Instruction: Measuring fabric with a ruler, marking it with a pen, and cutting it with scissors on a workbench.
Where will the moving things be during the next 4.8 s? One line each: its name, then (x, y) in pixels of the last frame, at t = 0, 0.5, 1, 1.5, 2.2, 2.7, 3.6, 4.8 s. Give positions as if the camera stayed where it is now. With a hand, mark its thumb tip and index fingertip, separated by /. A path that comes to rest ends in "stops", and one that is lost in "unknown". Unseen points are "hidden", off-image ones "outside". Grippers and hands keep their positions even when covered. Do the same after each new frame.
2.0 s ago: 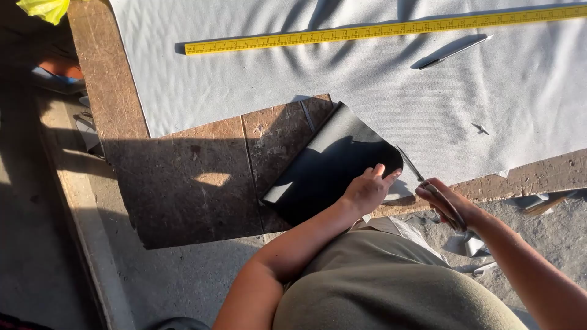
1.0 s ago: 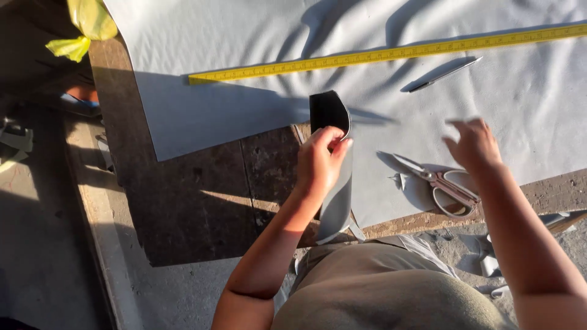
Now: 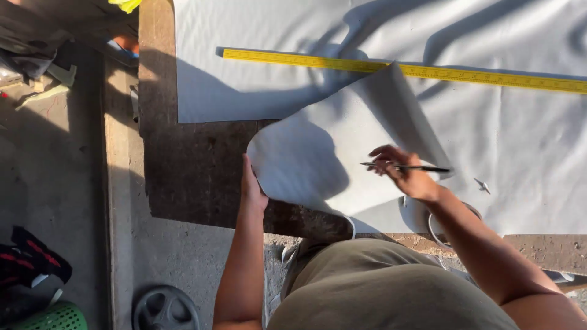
metal scissors: (442, 225) (442, 225) (442, 225) (442, 225) (574, 211) outside hidden hidden
black ballpoint pen: (405, 167) (393, 149) (455, 164) (447, 223) outside outside outside (575, 233)
long yellow ruler: (413, 71) (413, 71) (413, 71) (413, 71) (413, 71) (413, 71) (504, 156) (485, 209)
black and grey cut fabric piece: (344, 147) (360, 145) (378, 145) (393, 137) outside hidden hidden hidden
large grey fabric sheet: (459, 105) (459, 105) (459, 105) (459, 105) (459, 105) (459, 105) (479, 107) (456, 112)
left hand: (248, 147)/(259, 155) (291, 188)/(281, 181) (338, 160)/(345, 140) (363, 146)/(341, 145) outside (349, 188)/(325, 193) (344, 188)/(342, 191) (315, 194)/(313, 188)
right hand: (381, 167)/(371, 155) (375, 148)/(376, 152) (443, 134)/(440, 133) (438, 221)/(444, 204) (570, 232)/(575, 221) outside outside (572, 230)/(541, 210)

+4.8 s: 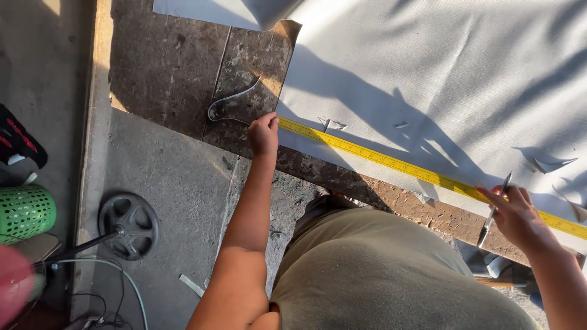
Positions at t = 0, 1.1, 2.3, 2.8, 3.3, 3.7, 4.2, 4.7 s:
black ballpoint pen: (495, 210) (461, 174) outside outside outside (493, 93) (482, 88) outside
long yellow ruler: (431, 177) (469, 195) (493, 207) (462, 104) (463, 119) (483, 119) (520, 131) (542, 129)
left hand: (274, 120)/(274, 113) (274, 121)/(266, 112) (274, 120)/(267, 112) (297, 50)/(291, 39) (289, 60)/(283, 50) (292, 60)/(285, 50) (290, 58)/(283, 47) (362, 57)/(362, 42)
right hand: (497, 212)/(478, 187) (438, 171)/(439, 170) outside unknown

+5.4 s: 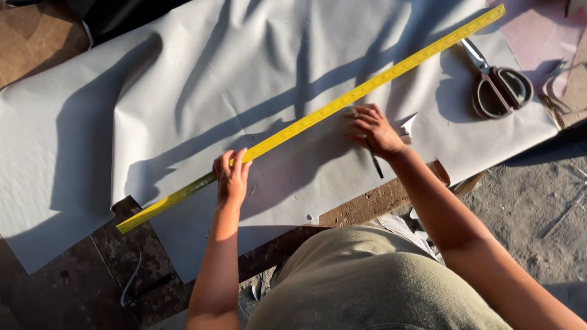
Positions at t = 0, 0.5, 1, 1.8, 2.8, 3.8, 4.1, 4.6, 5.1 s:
black ballpoint pen: (371, 151) (489, 277) (422, 276) (420, 175) (349, 50) (348, 235) (313, 249) (290, 221) (233, 172)
long yellow ruler: (316, 116) (364, 139) (409, 235) (389, 195) (380, 174) (227, 228) outside (265, 227) (264, 226)
left hand: (250, 162)/(245, 149) (250, 166)/(252, 156) (379, 164)/(380, 135) (371, 156)/(352, 122) (368, 155)/(359, 122) (227, 242)/(238, 230) outside (269, 273)/(273, 265) (270, 272)/(273, 262)
right hand: (344, 136)/(348, 126) (476, 243)/(497, 245) (411, 246)/(414, 247) (400, 159)/(404, 151) (327, 64)/(328, 67) (312, 235)/(321, 226) (286, 250)/(282, 242) (268, 224)/(261, 222) (225, 190)/(226, 192)

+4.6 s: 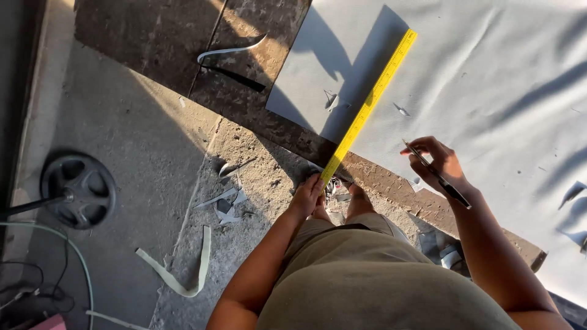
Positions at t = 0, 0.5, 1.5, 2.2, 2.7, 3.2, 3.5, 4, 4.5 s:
black ballpoint pen: (437, 174) (424, 84) (468, 62) (548, 153) outside (573, 228) outside (392, 69) (440, 115)
long yellow ruler: (344, 147) (344, 145) (350, 120) (483, 13) (451, 134) (438, 136) (455, 141) (467, 132) (457, 134)
left hand: (324, 181)/(327, 180) (324, 181)/(330, 177) (319, 178)/(319, 173) outside (360, 79)/(345, 65) (366, 93)/(338, 76) (370, 94)/(341, 68) (380, 93)/(345, 71) (375, 98)/(344, 74)
right hand: (408, 155)/(408, 147) (393, 88)/(390, 89) (475, 36)/(473, 33) unknown

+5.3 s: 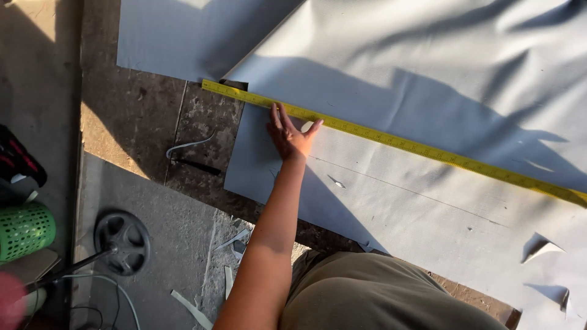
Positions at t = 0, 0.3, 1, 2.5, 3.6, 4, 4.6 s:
metal scissors: hidden hidden hidden hidden (458, 310) (476, 304) (491, 306)
long yellow ruler: (399, 142) (404, 137) (395, 131) hidden outside stops
left hand: (322, 120)/(277, 104) (321, 114)/(278, 98) (321, 115)/(280, 93) (373, 233)/(375, 206) (526, 274)/(541, 295) (515, 218)/(547, 214) (480, 252)/(508, 259)

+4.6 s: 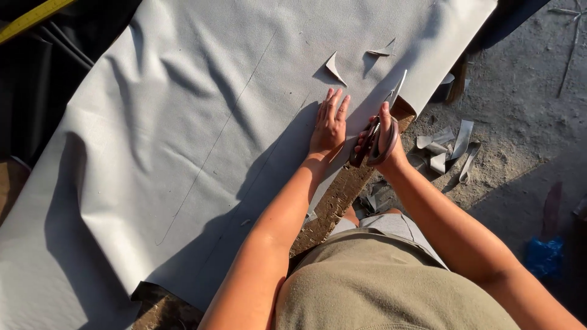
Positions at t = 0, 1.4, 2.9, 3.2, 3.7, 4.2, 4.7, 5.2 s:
metal scissors: (382, 126) (452, 90) (405, 43) (403, 10) (370, 11) (361, 35) (334, 87) (315, 123)
large grey fabric sheet: (206, 133) (206, 133) (248, 142) (257, 142) (264, 133) (274, 125) (278, 123) (269, 125)
left hand: (344, 114)/(350, 95) (388, 71)/(382, 59) (399, 66)/(397, 69) (405, 48)/(362, 52) (388, 65)/(377, 44) (384, 72)/(379, 52) (409, 72)/(399, 52) (416, 81)/(401, 58)
right hand: (387, 101)/(369, 121) (437, 94)/(439, 96) (388, 44)/(405, 57) (397, 22)/(404, 27) (379, 22)/(372, 27) (359, 37)/(369, 47) (344, 100)/(350, 89) (322, 140)/(323, 125)

